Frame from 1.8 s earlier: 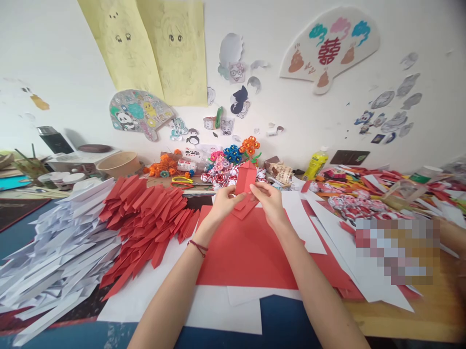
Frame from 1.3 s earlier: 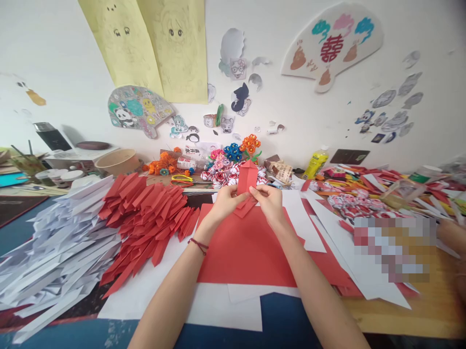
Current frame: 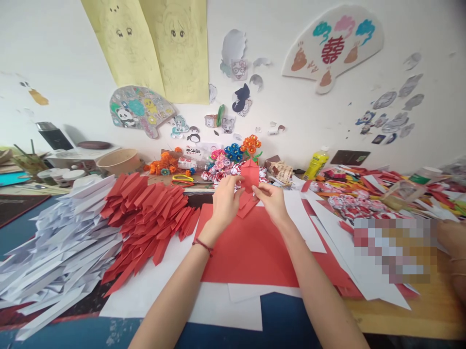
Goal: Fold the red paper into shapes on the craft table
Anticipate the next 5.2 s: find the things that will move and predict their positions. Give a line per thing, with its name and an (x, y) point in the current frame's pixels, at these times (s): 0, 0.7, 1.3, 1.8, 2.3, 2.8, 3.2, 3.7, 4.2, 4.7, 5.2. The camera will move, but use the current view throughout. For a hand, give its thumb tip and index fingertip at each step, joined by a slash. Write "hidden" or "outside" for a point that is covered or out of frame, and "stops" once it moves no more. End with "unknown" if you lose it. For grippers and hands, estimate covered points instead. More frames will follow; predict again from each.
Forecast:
folded red paper piece: (250, 174) (252, 178) (253, 178) (254, 178) (254, 178) (255, 177) (253, 180) (248, 196) (244, 203) (241, 206) (240, 208)
left hand: (242, 188)/(244, 182) (246, 186)/(245, 192) (246, 187)/(244, 193) (244, 184)/(243, 189) (245, 185)/(245, 190) (247, 188)/(245, 196) (243, 186)/(242, 191) (239, 196)/(236, 199) (236, 205)/(234, 203) (232, 206)/(232, 203) (231, 206)/(235, 203)
right hand: (254, 186)/(252, 191) (250, 189)/(247, 190) (249, 190)/(246, 189) (249, 190)/(247, 189) (250, 190)/(248, 189) (251, 189)/(249, 189) (247, 191)/(247, 194) (256, 188)/(255, 188) (250, 199)/(253, 199) (250, 210)/(249, 205) (250, 208)/(245, 204)

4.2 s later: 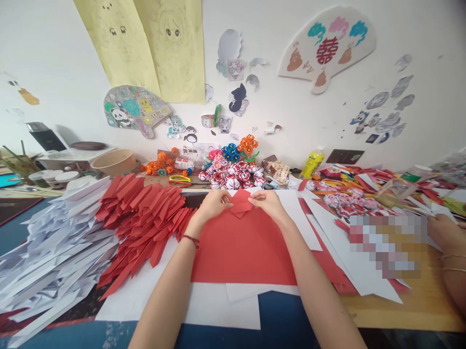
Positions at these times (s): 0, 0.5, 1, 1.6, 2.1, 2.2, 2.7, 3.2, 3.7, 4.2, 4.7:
left hand: (233, 205)/(232, 203) (229, 206)/(230, 204) (229, 206)/(232, 203) (227, 205)/(234, 204) (230, 206)/(235, 209) (230, 207)/(235, 210) (231, 208)/(232, 212) (232, 209)/(233, 214) (228, 207)/(234, 205) (231, 208)/(230, 206) (231, 189)/(231, 187)
right hand: (248, 199)/(250, 199) (248, 210)/(246, 205) (247, 208)/(243, 204) (250, 207)/(242, 206) (250, 207)/(244, 210) (250, 207)/(243, 210) (249, 208)/(245, 213) (249, 212)/(244, 215) (254, 211)/(245, 207) (248, 207)/(244, 206) (249, 200)/(247, 201)

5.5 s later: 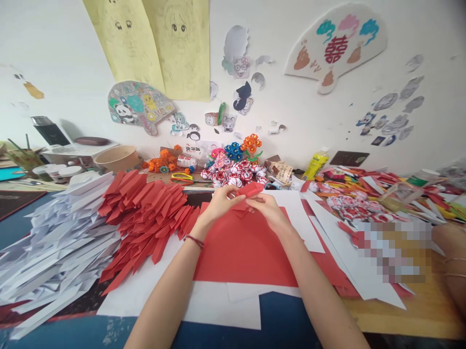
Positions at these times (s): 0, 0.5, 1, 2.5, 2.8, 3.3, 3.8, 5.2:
folded red paper piece: (250, 190) (247, 192) (244, 200) (242, 209) (242, 211) stops
left hand: (246, 195)/(242, 197) (243, 196)/(235, 200) (239, 202)/(229, 206) (230, 205)/(235, 207) (230, 206)/(236, 208) (238, 208)/(239, 208) (238, 209)/(239, 210) (239, 209)/(233, 211)
right hand: (246, 200)/(246, 202) (252, 194)/(249, 201) (255, 194)/(251, 195) (251, 208)/(243, 208) (254, 208)/(246, 212) (255, 209)/(246, 212) (247, 210)/(246, 213) (250, 209)/(248, 210)

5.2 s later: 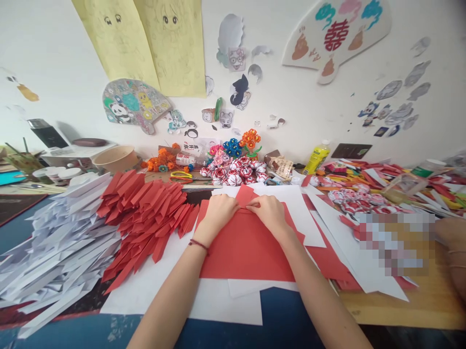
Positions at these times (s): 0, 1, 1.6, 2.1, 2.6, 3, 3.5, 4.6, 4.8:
folded red paper piece: (244, 210) (245, 207) (244, 207) (244, 207) (243, 207) (243, 209) (246, 207) (246, 193) (246, 192)
left hand: (239, 206)/(233, 208) (233, 206)/(235, 209) (233, 207)/(233, 211) (236, 208)/(235, 209) (234, 207)/(233, 209) (231, 209)/(232, 213) (238, 207)/(236, 210) (236, 195)/(239, 196) (235, 195)/(237, 196)
right hand: (250, 206)/(248, 206) (255, 207)/(252, 212) (259, 209)/(253, 215) (250, 209)/(250, 211) (254, 206)/(251, 211) (262, 213)/(254, 216) (252, 209)/(252, 210) (253, 195)/(253, 196) (253, 194)/(254, 196)

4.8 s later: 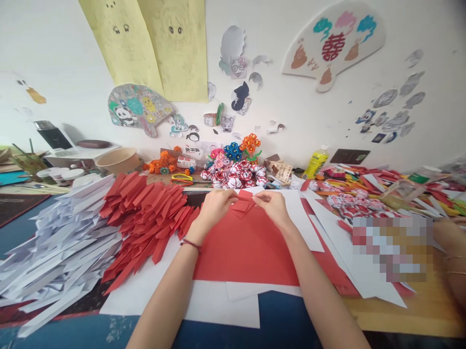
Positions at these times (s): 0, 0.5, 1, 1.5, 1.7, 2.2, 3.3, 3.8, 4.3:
folded red paper piece: (245, 195) (245, 197) (233, 198) (123, 183) (127, 186) (131, 182) (137, 185) (142, 190) hidden
left hand: (235, 198)/(237, 199) (236, 200)/(233, 202) (225, 195)/(223, 199) (112, 187)/(118, 181) (117, 191)/(120, 187) (121, 192)/(122, 187) (129, 200)/(144, 191) (125, 208)/(145, 195) (236, 214)/(240, 210)
right hand: (252, 197)/(253, 199) (255, 198)/(253, 201) (248, 198)/(248, 201) (239, 209)/(236, 214) (239, 210)/(237, 215) (239, 216)/(237, 222) (238, 216)/(237, 222) (238, 216)/(237, 223) (253, 194)/(250, 197)

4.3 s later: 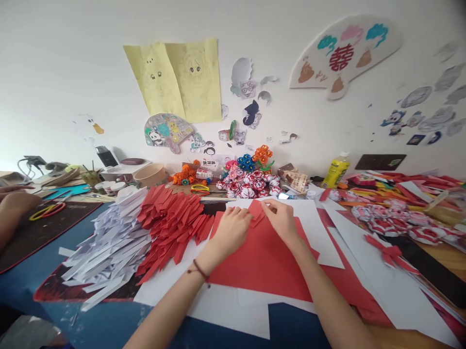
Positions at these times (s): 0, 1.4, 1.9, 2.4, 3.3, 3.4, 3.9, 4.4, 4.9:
small red paper strip: (256, 210) (263, 195) (268, 197) (259, 199) (259, 198) (259, 198) (251, 197) (261, 204) (262, 206)
left hand: (247, 223)/(251, 219) (256, 202)/(260, 205) (265, 207)/(256, 193) (259, 199)/(256, 196) (265, 207)/(264, 199) (265, 207)/(265, 199) (258, 202)/(255, 206) (267, 212)/(260, 215) (266, 209)/(264, 213)
right hand: (263, 204)/(261, 207) (266, 198)/(263, 194) (274, 197)/(275, 189) (262, 206)/(262, 193) (267, 202)/(268, 189) (265, 204)/(267, 190) (262, 202)/(261, 196) (264, 202)/(262, 201) (265, 201)/(263, 203)

